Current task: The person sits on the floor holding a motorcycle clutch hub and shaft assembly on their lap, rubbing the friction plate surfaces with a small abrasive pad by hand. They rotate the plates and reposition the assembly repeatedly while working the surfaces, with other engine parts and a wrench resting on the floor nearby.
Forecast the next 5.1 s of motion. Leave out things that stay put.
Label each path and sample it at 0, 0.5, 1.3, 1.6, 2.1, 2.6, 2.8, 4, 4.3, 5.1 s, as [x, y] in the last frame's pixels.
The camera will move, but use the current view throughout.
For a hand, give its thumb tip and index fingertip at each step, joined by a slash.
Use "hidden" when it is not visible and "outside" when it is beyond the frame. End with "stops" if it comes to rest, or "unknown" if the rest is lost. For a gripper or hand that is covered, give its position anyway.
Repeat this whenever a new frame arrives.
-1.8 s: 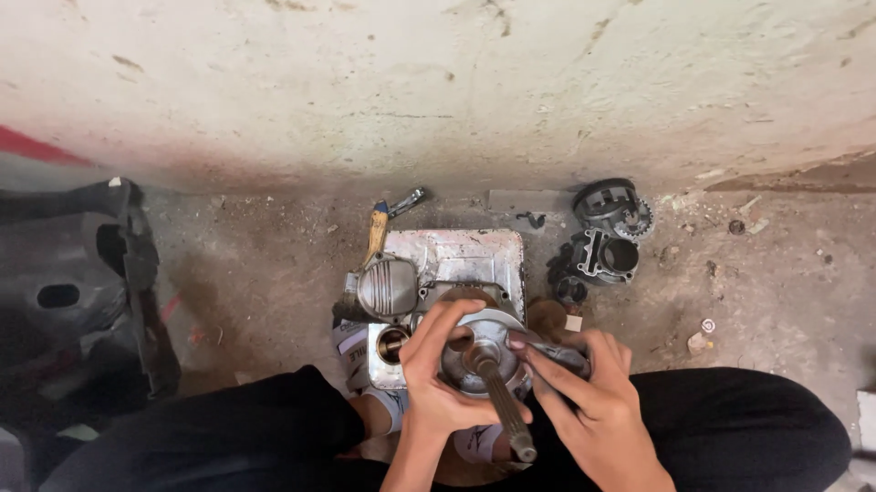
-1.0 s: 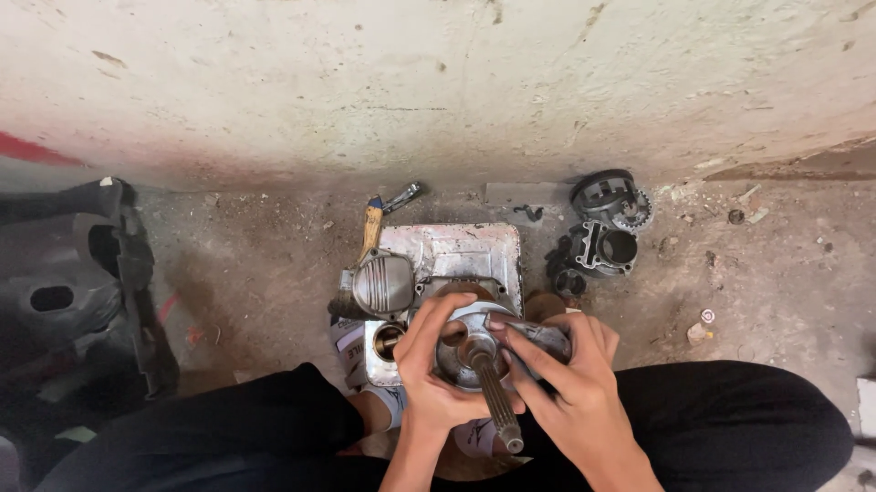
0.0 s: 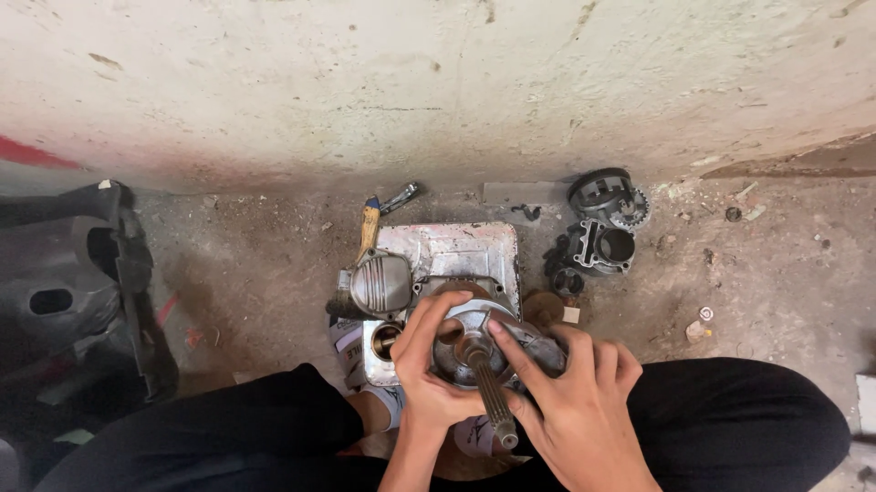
small gray abrasive pad: [534, 343] [542, 343] [541, 343] [527, 333] [543, 340] [527, 330] [524, 325] [543, 362] [535, 340] [539, 348]
right hand: [506, 393]/[497, 334] [523, 387]/[508, 331] [522, 375]/[516, 335] [511, 370]/[500, 327] [531, 374]/[518, 334] [513, 362]/[499, 325] [512, 362]/[499, 325] [511, 386]/[517, 349] [510, 367]/[511, 329] [515, 376]/[514, 338]

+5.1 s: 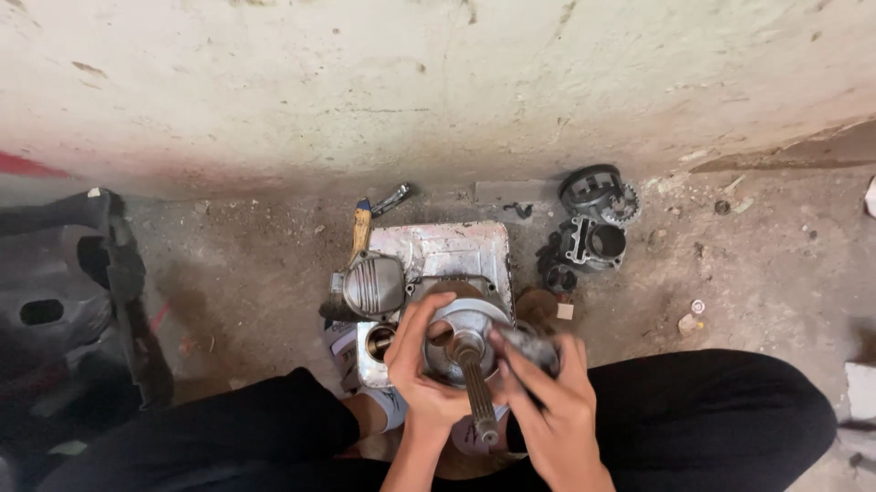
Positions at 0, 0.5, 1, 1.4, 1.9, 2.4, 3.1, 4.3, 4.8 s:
small gray abrasive pad: [527, 344] [535, 356] [526, 334] [522, 330] [520, 326] [522, 362] [522, 350] [525, 358] [521, 329]
left hand: [504, 364]/[447, 297] [519, 385]/[452, 296] [510, 390]/[450, 296] [509, 386]/[449, 293] [508, 385]/[450, 292] [508, 384]/[449, 293] [509, 396]/[452, 296] [507, 386]/[452, 289] [508, 387]/[452, 289]
right hand: [504, 373]/[502, 336] [513, 382]/[506, 347] [507, 359]/[501, 328] [507, 356]/[498, 327] [507, 354]/[499, 324] [506, 391]/[499, 360] [508, 375]/[505, 350] [515, 382]/[507, 356] [510, 354]/[508, 326]

